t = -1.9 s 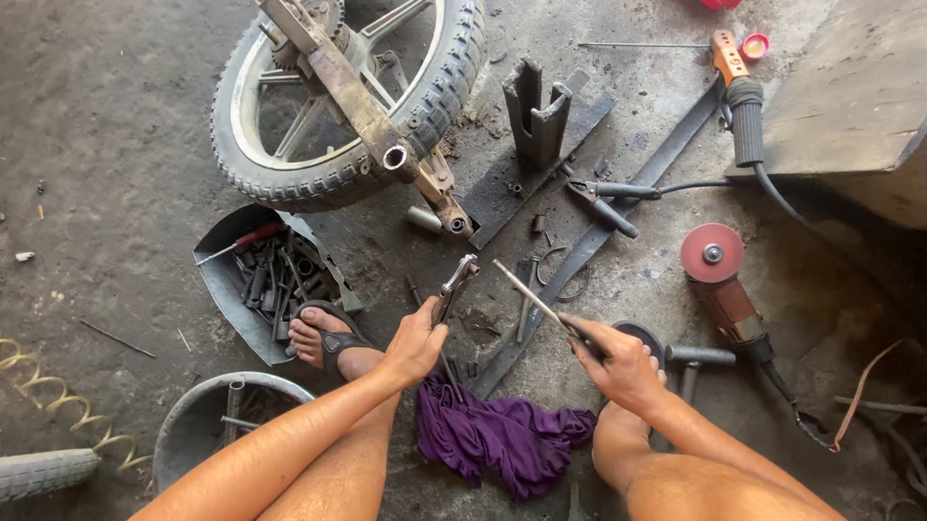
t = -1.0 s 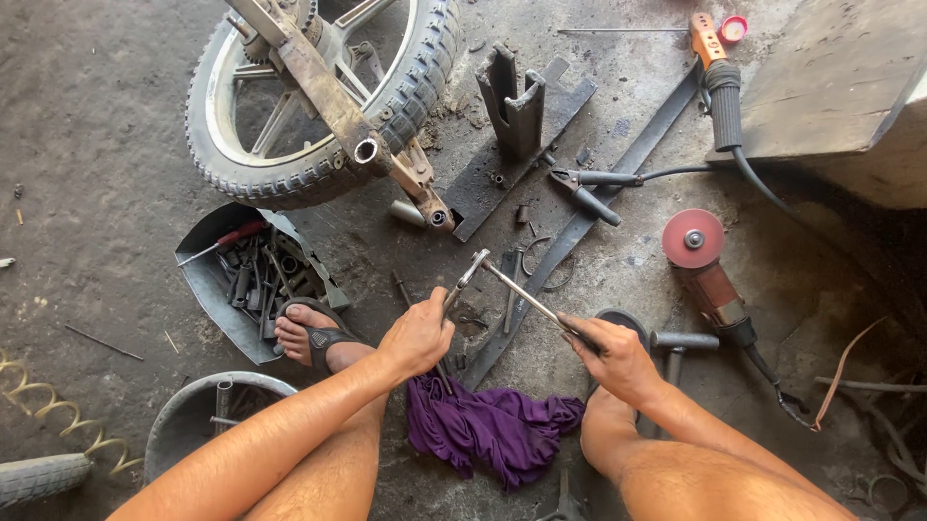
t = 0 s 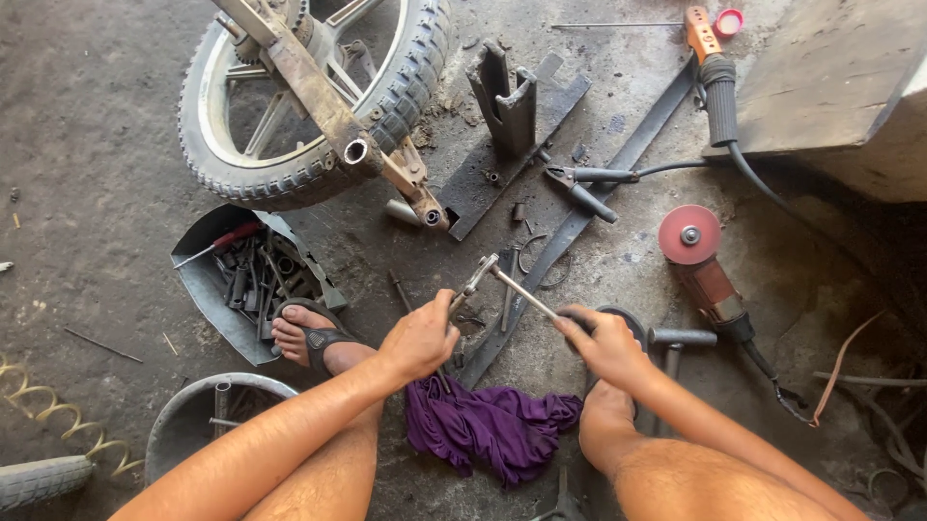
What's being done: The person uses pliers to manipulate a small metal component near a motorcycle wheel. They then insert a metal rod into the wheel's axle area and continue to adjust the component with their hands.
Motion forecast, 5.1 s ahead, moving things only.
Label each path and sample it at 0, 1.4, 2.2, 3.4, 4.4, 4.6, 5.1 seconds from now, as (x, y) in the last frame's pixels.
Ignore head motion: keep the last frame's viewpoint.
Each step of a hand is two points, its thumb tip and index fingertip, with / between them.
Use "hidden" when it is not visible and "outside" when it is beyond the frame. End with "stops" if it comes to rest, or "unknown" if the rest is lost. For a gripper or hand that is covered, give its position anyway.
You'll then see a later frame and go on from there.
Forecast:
locking pliers: (471, 284) (471, 293) (485, 290) (536, 302) (526, 311) (530, 302) (537, 299)
round metal file rod: (533, 300) (530, 303) (540, 288) (577, 309) (560, 311) stops
small metal bushing: (488, 262) (493, 271) (519, 265) (572, 298) (555, 305) (564, 295) (571, 288)
left hand: (447, 330)/(450, 303) (448, 331)/(453, 302) (462, 326)/(468, 287) (491, 310)/(504, 294) (484, 319)/(496, 300) (480, 327)/(497, 284) (495, 313)/(504, 287)
right hand: (560, 327)/(554, 316) (546, 326)/(543, 311) (536, 298)/(536, 300) (568, 313)/(574, 312) (553, 319)/(550, 312) (558, 313)/(560, 309) (550, 326)/(560, 318)

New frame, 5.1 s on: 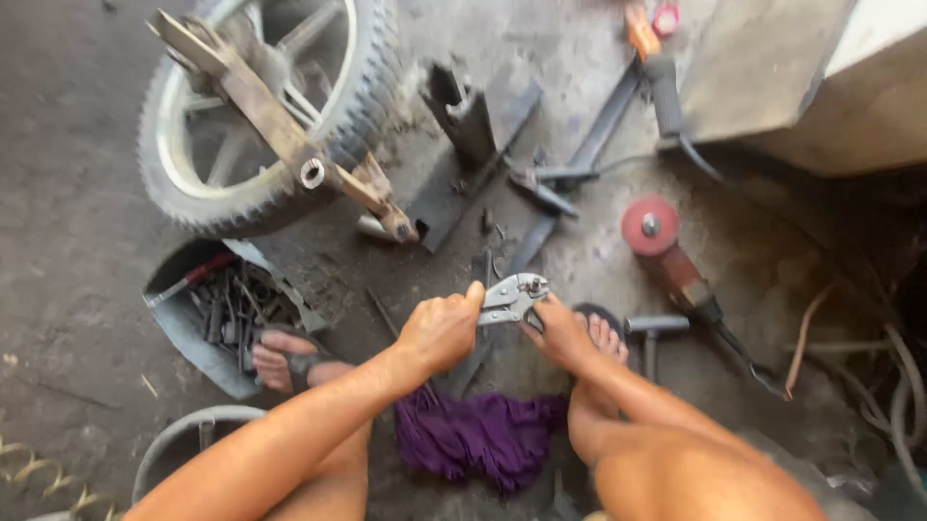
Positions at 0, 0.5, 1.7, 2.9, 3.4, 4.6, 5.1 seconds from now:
locking pliers: (503, 301) (504, 305) (465, 317) (369, 292) (423, 336) (442, 342) (488, 308)
round metal file rod: (535, 316) (538, 310) (529, 315) (601, 297) (508, 293) (434, 305) (434, 305)
small metal bushing: (533, 287) (536, 297) (485, 282) (369, 239) (442, 298) (464, 306) (506, 269)
left hand: (463, 319)/(470, 293) (458, 323)/(471, 297) (453, 368)/(452, 358) (390, 333)/(393, 322) (412, 396)/(424, 378) (439, 396)/(436, 390) (510, 376)/(482, 324)
right hand: (522, 327)/(531, 317) (519, 319)/(519, 305) (568, 351)/(567, 364) (622, 345)/(617, 340) (516, 344)/(523, 341) (470, 332)/(460, 329) (464, 314)/(461, 310)

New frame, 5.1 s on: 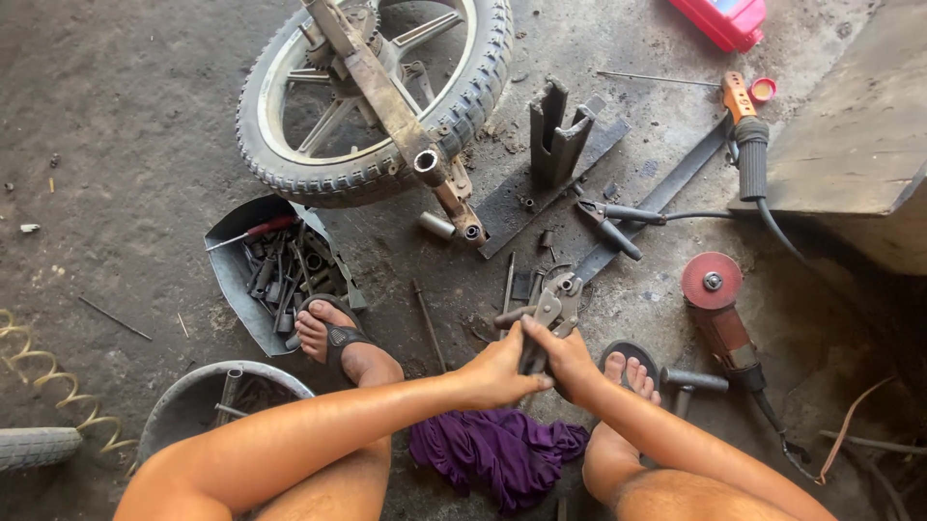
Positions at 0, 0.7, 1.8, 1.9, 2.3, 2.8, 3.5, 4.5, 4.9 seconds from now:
locking pliers: (547, 316) (563, 324) (594, 328) (591, 324) (556, 349) stops
small metal bushing: (568, 282) (575, 296) (615, 299) (629, 311) stops
dark piece of sandpaper: (521, 285) (521, 285) (521, 285) (521, 285) (528, 275) (550, 306) (517, 321) (525, 335) (526, 316)
left hand: (558, 387)/(532, 330) (551, 405)/(539, 394) (500, 296)/(501, 292) (506, 278)/(509, 268) (515, 288)/(525, 270) (536, 304)/(538, 284) (532, 295)/(526, 281) (522, 304)/(524, 311) (532, 311)/(526, 300)
right hand: (524, 316)/(518, 311) (545, 316)/(550, 330) (586, 321)/(572, 322) (568, 323)/(579, 334) (546, 345)/(561, 358) (548, 316)/(552, 291) (532, 280)/(526, 301) (542, 302)/(535, 308) (540, 310)/(537, 302)

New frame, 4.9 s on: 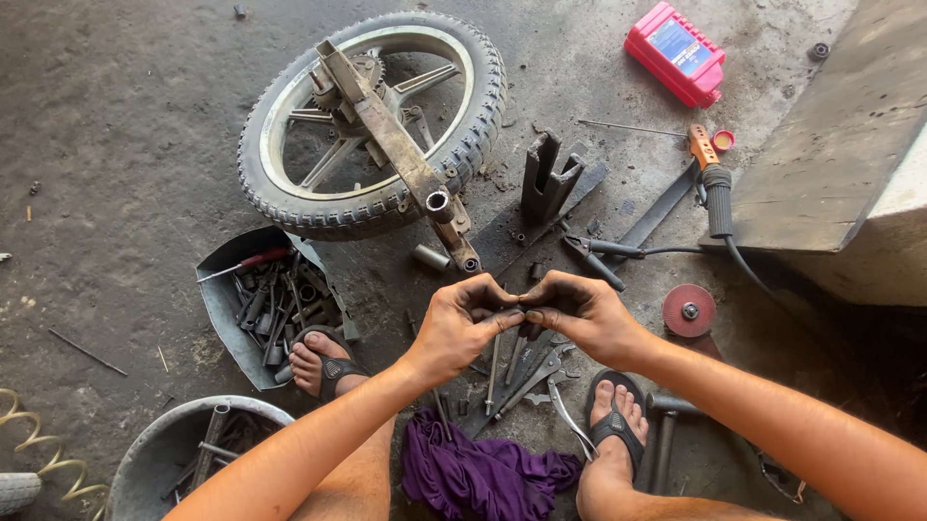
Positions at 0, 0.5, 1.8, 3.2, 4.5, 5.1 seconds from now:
dark piece of sandpaper: (521, 310) (524, 306) (426, 165) (421, 194) (421, 205) (423, 210)
left hand: (521, 316)/(515, 306) (523, 311)/(516, 307) (407, 194)/(423, 214) (417, 181)/(432, 193) (419, 186)/(428, 214) (418, 178)/(417, 212)
right hand: (528, 314)/(525, 307) (526, 302)/(521, 297) (424, 183)/(425, 170) (440, 199)/(433, 194) (428, 225)/(437, 207) (426, 229)/(445, 211)

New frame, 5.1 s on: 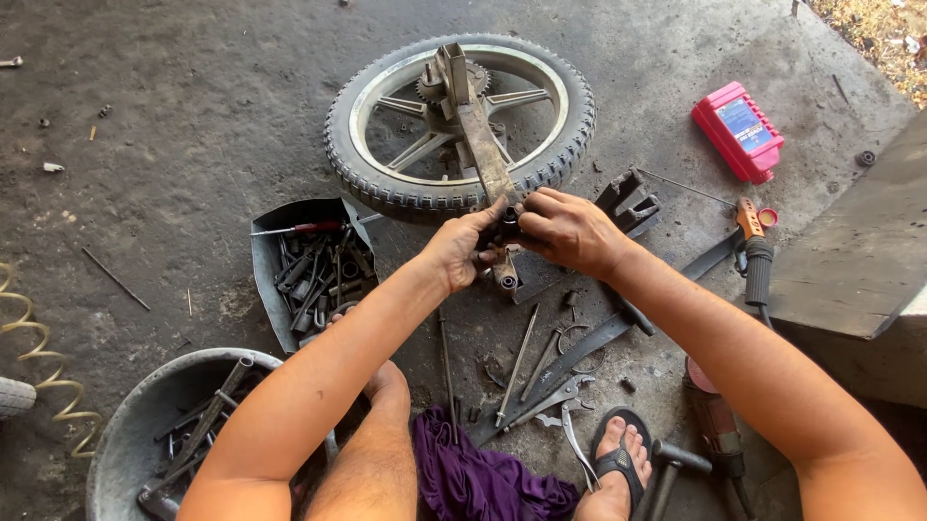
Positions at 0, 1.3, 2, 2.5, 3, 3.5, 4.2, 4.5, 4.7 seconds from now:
dark piece of sandpaper: (516, 220) (501, 224) (523, 309) (534, 336) (545, 336) (552, 339) (580, 309) (581, 314) (596, 337)
motorcycle wheel with swingarm: (459, 129) (462, 135) (472, 131) (458, 137) (446, 142) (452, 152) (448, 166) (462, 168) (473, 161)
left hand: (514, 191)/(499, 221) (467, 114)/(425, 92) (506, 139)/(484, 114) (482, 176)/(467, 161) (472, 197)/(450, 163) (431, 141)/(461, 171) (549, 221)/(555, 219) (603, 258)/(604, 254) (597, 265)/(602, 260)
right hand: (509, 238)/(528, 227) (489, 227)/(516, 208) (507, 315)/(537, 290) (521, 345)/(542, 321) (535, 353)/(552, 325) (534, 356)/(549, 325) (570, 326)/(579, 295) (567, 329)/(581, 299) (584, 362)/(601, 302)

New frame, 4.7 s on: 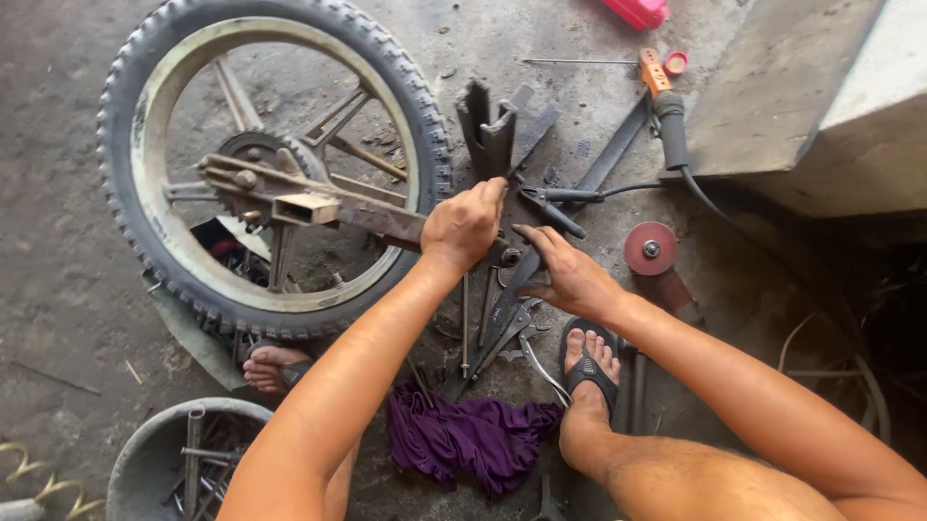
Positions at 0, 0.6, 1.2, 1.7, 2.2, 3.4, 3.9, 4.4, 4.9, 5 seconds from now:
dark piece of sandpaper: (527, 266) (581, 285) (541, 266) (577, 278) (532, 260) (502, 244) (501, 250) (543, 248) (540, 295) (542, 298)
motorcycle wheel with swingarm: (275, 168) (280, 160) (278, 168) (275, 168) (264, 173) (261, 179) (262, 183) (266, 184) (271, 171) (272, 168)
left hand: (496, 194)/(500, 186) (499, 190)/(501, 179) (498, 189)/(498, 180) (498, 191)/(498, 177) (494, 194)/(492, 179) (494, 194)/(490, 189) (489, 184)/(485, 189) (485, 183)/(481, 184) (496, 195)/(497, 176) (494, 195)/(495, 180)
right hand: (523, 295)/(521, 227) (574, 293)/(576, 274) (534, 260)/(524, 241) (575, 290)/(581, 279) (516, 259)/(516, 249) (518, 268)/(512, 263) (514, 264)/(515, 253) (543, 221)/(540, 225) (504, 251)/(508, 248) (496, 256)/(507, 251)

